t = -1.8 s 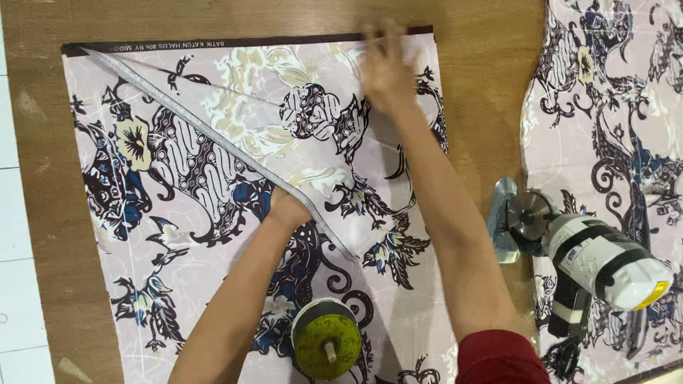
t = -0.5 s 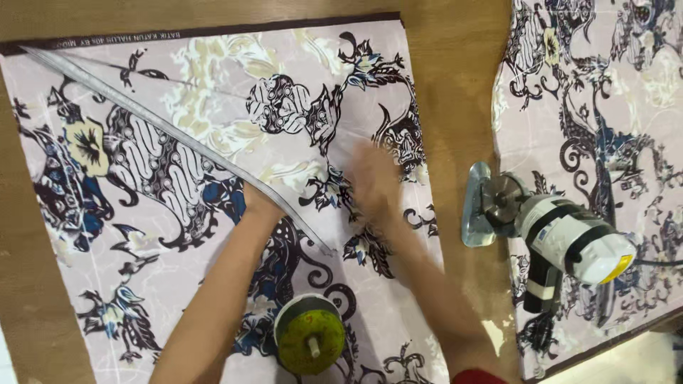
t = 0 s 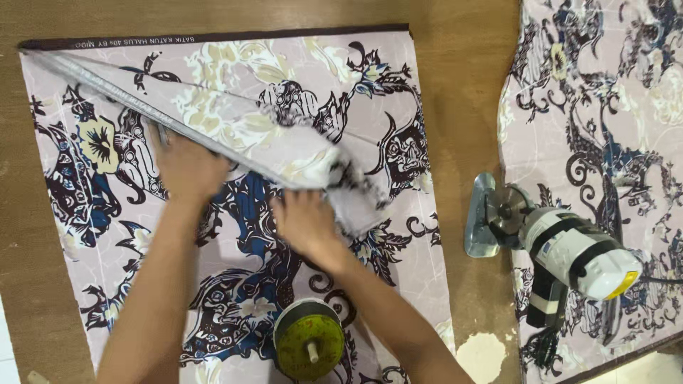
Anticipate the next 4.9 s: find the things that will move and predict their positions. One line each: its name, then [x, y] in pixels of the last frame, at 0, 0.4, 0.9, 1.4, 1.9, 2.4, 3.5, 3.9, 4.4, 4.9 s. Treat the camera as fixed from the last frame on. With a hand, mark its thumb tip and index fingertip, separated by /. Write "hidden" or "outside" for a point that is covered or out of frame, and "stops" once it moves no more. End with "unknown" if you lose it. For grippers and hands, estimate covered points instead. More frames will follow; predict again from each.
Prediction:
yellow-labelled spool weight: [308, 340] [308, 340] [308, 340] [308, 340] [308, 340] [308, 340] [307, 336] [297, 281] [280, 247] [280, 247]
pink batik fabric panel: [240, 213] [258, 221] stops
left hand: [235, 139]/[200, 104] [127, 86]/[97, 54] [173, 119]/[153, 84] [150, 123]/[130, 87] [155, 118]/[140, 78] [159, 87]/[141, 50] [236, 279]/[223, 246] [250, 308]/[231, 280] [275, 332]/[265, 301] [253, 381]/[240, 348]
right hand: [274, 201]/[292, 182] [366, 76]/[379, 46] [295, 127]/[296, 95] [304, 117]/[308, 81] [369, 66]/[393, 39] [265, 75]/[273, 39] [309, 312]/[310, 293] [299, 281]/[304, 283] [275, 335]/[279, 298] [337, 360]/[351, 325]

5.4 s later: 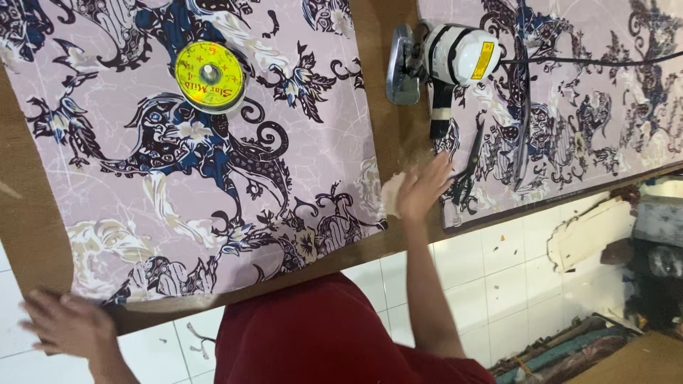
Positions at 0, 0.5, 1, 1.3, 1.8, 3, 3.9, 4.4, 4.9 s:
white electric rotary fabric cutter: [450, 57] [439, 52] [430, 105] [429, 107] [411, 101] [421, 160] [395, 174] [382, 180] [362, 192]
left hand: [67, 290]/[34, 290] [169, 329]/[149, 324] [282, 324]/[283, 318] [306, 303]/[304, 292] [339, 239]/[335, 224] [349, 207]/[353, 206] stops
right hand: [414, 167]/[444, 153] [416, 79]/[427, 69] [416, 123]/[429, 117] [407, 127]/[416, 130] [400, 130]/[407, 125] [453, 151]/[442, 152] [428, 165]/[418, 167] [415, 168]/[405, 171] [396, 177]/[386, 180]

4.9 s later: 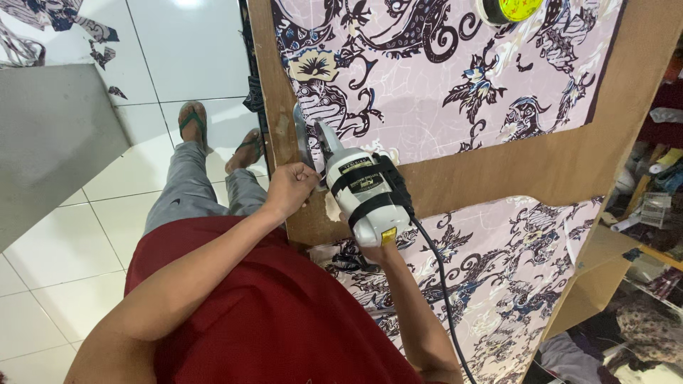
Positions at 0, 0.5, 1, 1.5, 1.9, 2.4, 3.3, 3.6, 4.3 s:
white electric rotary fabric cutter: [361, 190] [354, 159] [342, 117] [320, 33] [325, 95] [318, 234] [254, 270] [220, 265] [174, 237]
narrow batik fabric strip: [317, 176] [316, 173] [316, 159] [292, 153] outside hidden hidden hidden hidden
left hand: [317, 177]/[316, 181] [318, 177]/[317, 184] [318, 176]/[316, 184] [294, 189]/[294, 191] [15, 72]/outside [225, 124]/[230, 113] [291, 159]/[299, 156] [295, 159]/[304, 156] [293, 160]/[324, 162]
right hand: [349, 224]/[343, 213] [342, 200]/[335, 189] [322, 163]/[325, 153] [299, 96]/[309, 73] [311, 146]/[315, 125] [306, 274]/[316, 252] [220, 263]/[224, 265] [175, 265]/[187, 263] [139, 239]/[156, 236]

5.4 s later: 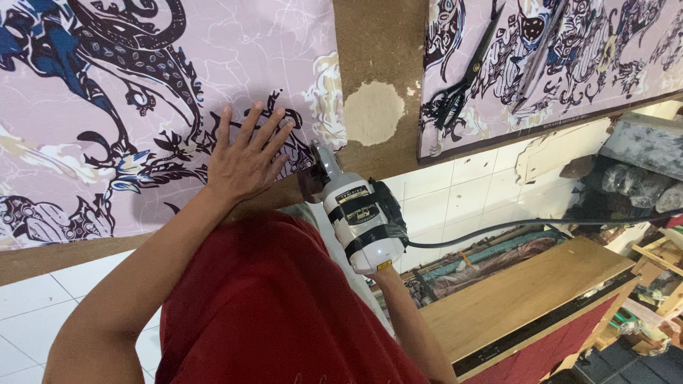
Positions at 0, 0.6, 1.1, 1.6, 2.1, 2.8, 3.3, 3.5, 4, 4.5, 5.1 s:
white electric rotary fabric cutter: [356, 213] [354, 194] [347, 186] [338, 198] [327, 197] [312, 177] [310, 153] [310, 148] [317, 130] [336, 87] outside
curved batik fabric offcut: hidden hidden hidden hidden hidden hidden hidden hidden hidden [281, 63] [323, 88]
left hand: [287, 153]/[291, 122] [288, 155]/[291, 121] [282, 147]/[280, 111] outside [284, 7]/outside [287, 19]/outside [286, 19]/outside [286, 18]/outside [286, 23]/outside [284, 19]/outside [322, 138]/[326, 74]
right hand: [342, 242]/[342, 226] [333, 225]/[332, 212] [320, 220]/[328, 207] [319, 225]/[322, 208] [304, 219]/[308, 208] [260, 190]/[266, 186] [238, 156]/[249, 175] [232, 149]/[242, 156] [233, 127]/[235, 147] [255, 85]/[260, 87] [372, 29]/[379, 38]

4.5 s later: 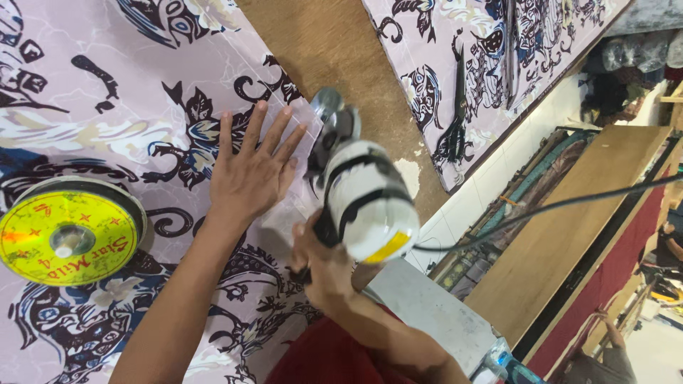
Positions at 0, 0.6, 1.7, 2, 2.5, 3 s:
white electric rotary fabric cutter: [360, 192] [395, 75] [387, 73] [394, 86] [404, 118] [401, 165]
curved batik fabric offcut: [309, 197] [343, 186] [341, 363] hidden hidden hidden
left hand: [292, 159]/[301, 122] [356, 215]/[335, 167] [322, 356]/[302, 355] [293, 269]/[263, 258] [297, 180]/[276, 151] [275, 89]/[283, 82]
right hand: [301, 228]/[303, 223] [364, 131]/[371, 132] [381, 138]/[386, 127] [383, 143]/[397, 142] [389, 169]/[398, 178] [388, 208]/[390, 210]

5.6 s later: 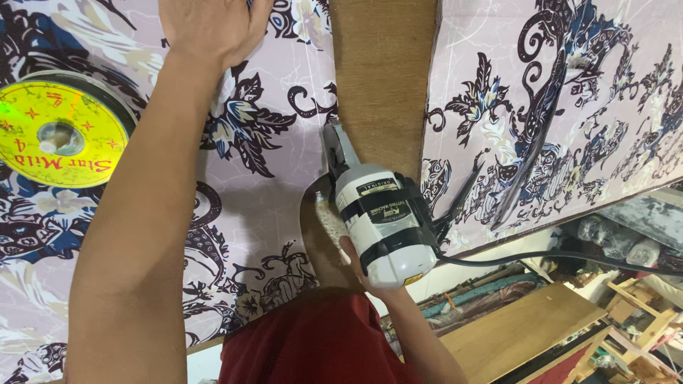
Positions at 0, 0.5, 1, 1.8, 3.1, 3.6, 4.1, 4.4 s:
white electric rotary fabric cutter: [379, 213] [381, 184] [382, 142] [380, 62] outside outside outside outside
right hand: [343, 242]/[348, 235] [342, 217]/[346, 205] [338, 191]/[343, 199] [329, 126]/[341, 140] outside/[320, 13] outside outside outside

